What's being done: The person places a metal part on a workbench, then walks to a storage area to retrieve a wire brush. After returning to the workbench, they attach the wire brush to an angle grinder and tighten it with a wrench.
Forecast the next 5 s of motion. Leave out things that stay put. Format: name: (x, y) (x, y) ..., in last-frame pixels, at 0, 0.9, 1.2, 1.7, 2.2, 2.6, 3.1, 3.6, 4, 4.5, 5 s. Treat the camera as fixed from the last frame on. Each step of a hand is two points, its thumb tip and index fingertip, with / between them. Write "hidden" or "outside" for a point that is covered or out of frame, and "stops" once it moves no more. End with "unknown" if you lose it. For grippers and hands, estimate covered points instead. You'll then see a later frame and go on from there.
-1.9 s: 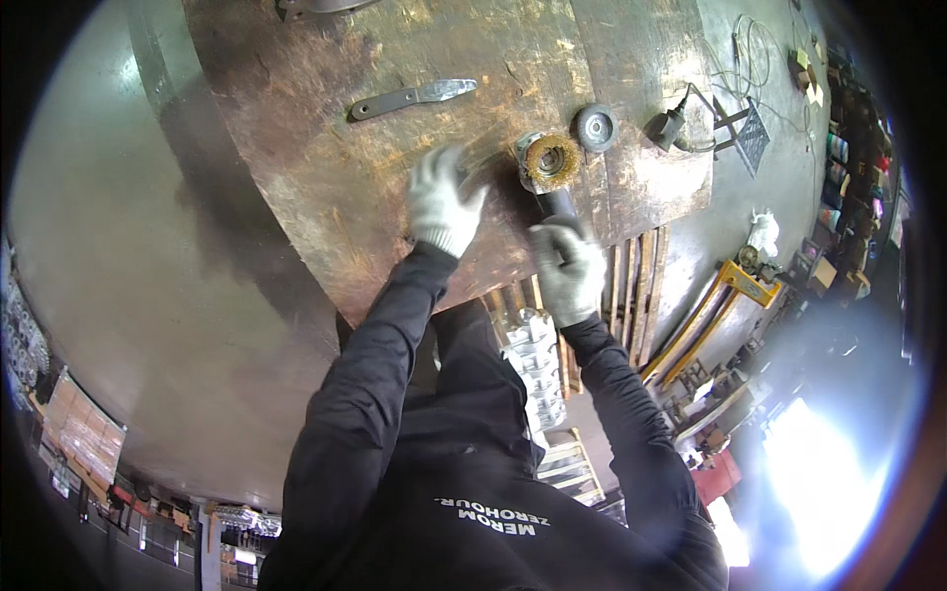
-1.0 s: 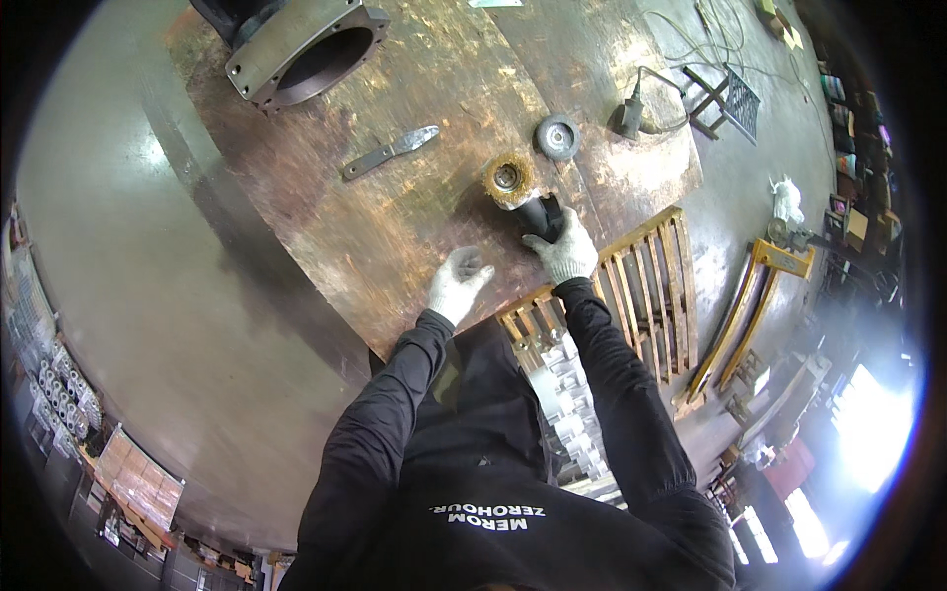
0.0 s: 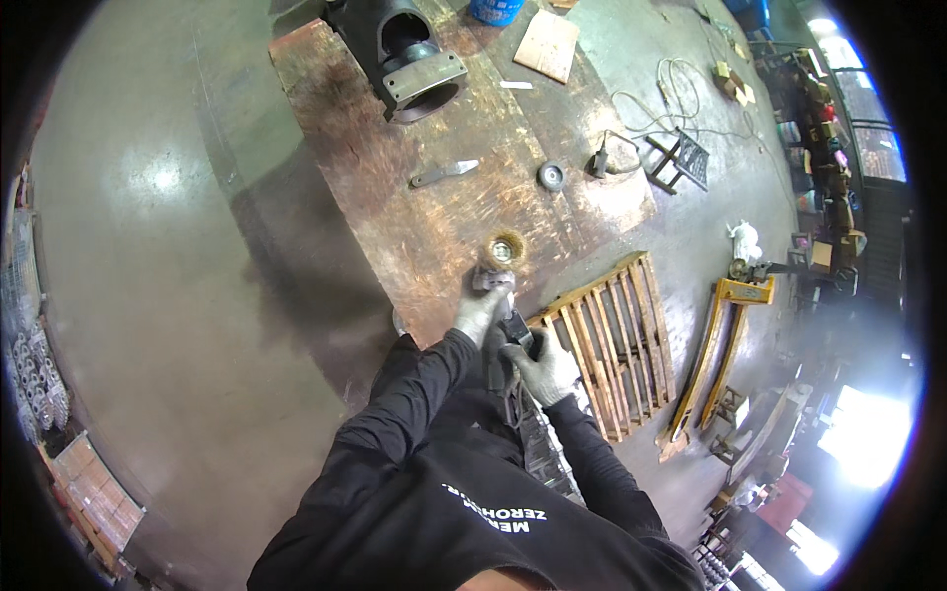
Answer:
angle grinder with wire cup brush: (499, 295) (472, 303) (479, 305) (475, 311) (469, 304) (463, 305) (462, 296) (478, 298) (454, 296) (474, 319) (484, 334)
flat metal wrench with dark handle: (518, 332) (565, 277) (568, 272) (553, 282) (532, 297) (533, 307) (522, 307) (525, 299) (551, 297) (561, 308) (546, 354)
left hand: (509, 286)/(486, 265) (494, 298)/(477, 240) (499, 301)/(486, 246) (495, 300)/(479, 250) (493, 293)/(471, 245) (488, 303)/(470, 249) (492, 304)/(468, 249) (489, 284)/(458, 231) (480, 284)/(469, 237) (509, 322)/(494, 262) (505, 354)/(493, 299)
right hand: (513, 347)/(532, 334) (591, 286)/(592, 276) (585, 276)/(589, 265) (567, 286)/(571, 290) (539, 302)/(530, 328) (540, 315)/(531, 340) (524, 314)/(512, 338) (537, 309)/(516, 329) (566, 312)/(567, 310) (575, 319)/(581, 319) (559, 361)/(549, 359)

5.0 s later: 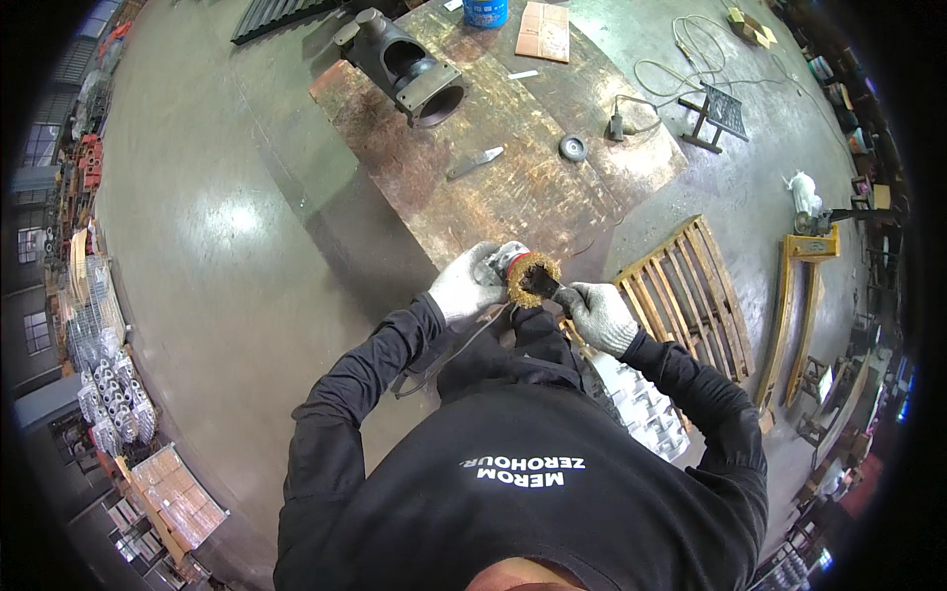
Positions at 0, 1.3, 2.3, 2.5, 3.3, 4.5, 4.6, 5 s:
angle grinder with wire cup brush: (497, 278) (502, 252) (505, 238) (506, 239) (513, 231) (519, 197) (525, 191) (558, 200)
flat metal wrench with dark handle: (555, 291) (548, 267) (549, 251) (549, 252) (547, 247) (612, 247) (625, 255) (613, 267)
left hand: (514, 292)/(505, 250) (495, 235)/(501, 219) (528, 248)/(504, 208) (526, 246)/(502, 207) (515, 229)/(509, 201) (525, 217)/(500, 182) (529, 216)/(507, 174) (552, 220)/(544, 178)
right hand: (565, 295)/(561, 298) (549, 271)/(542, 293) (552, 254)/(544, 280) (551, 253)/(542, 278) (551, 249)/(542, 271) (610, 248)/(599, 266) (626, 258)/(616, 274) (610, 268)/(605, 281)

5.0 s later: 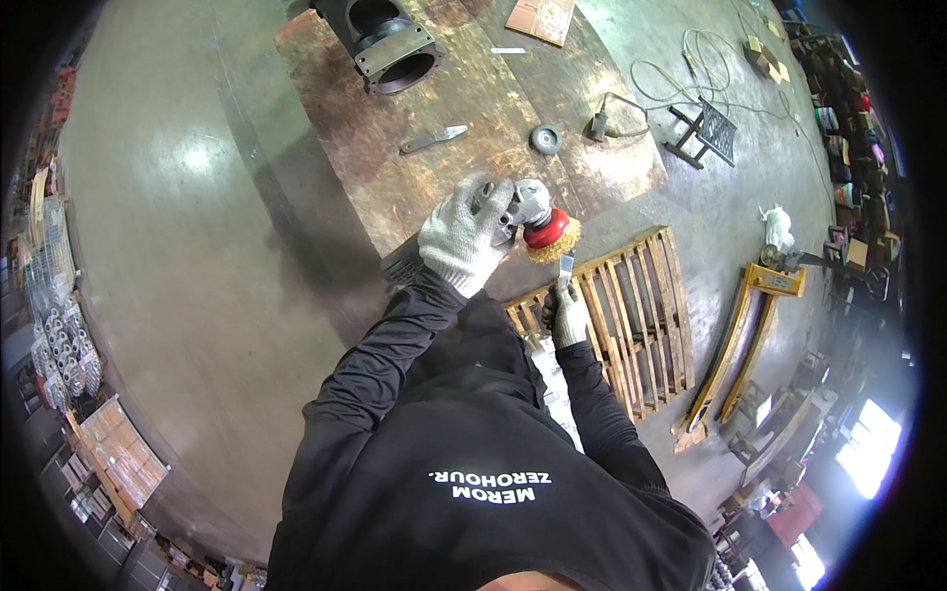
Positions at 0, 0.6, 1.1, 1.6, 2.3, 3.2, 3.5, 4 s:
angle grinder with wire cup brush: (516, 210) (472, 217) (458, 234) (473, 247) (493, 243) (489, 234) (504, 233) (511, 251)
flat metal wrench with dark handle: (565, 278) (546, 244) (512, 237) (508, 257) (526, 246) (537, 228) (559, 220) (607, 210)
left hand: (506, 230)/(505, 183) (489, 213)/(467, 168) (480, 229)/(458, 181) (493, 246)/(487, 211) (508, 244)/(495, 219) (510, 242)/(497, 214) (519, 247)/(514, 221) (529, 258)/(524, 228)
right hand: (562, 279)/(555, 291) (547, 260)/(532, 266) (512, 247)/(497, 271) (508, 259)/(497, 276) (525, 250)/(518, 259) (544, 229)/(543, 233) (566, 219)/(567, 212) (579, 230)/(591, 229)

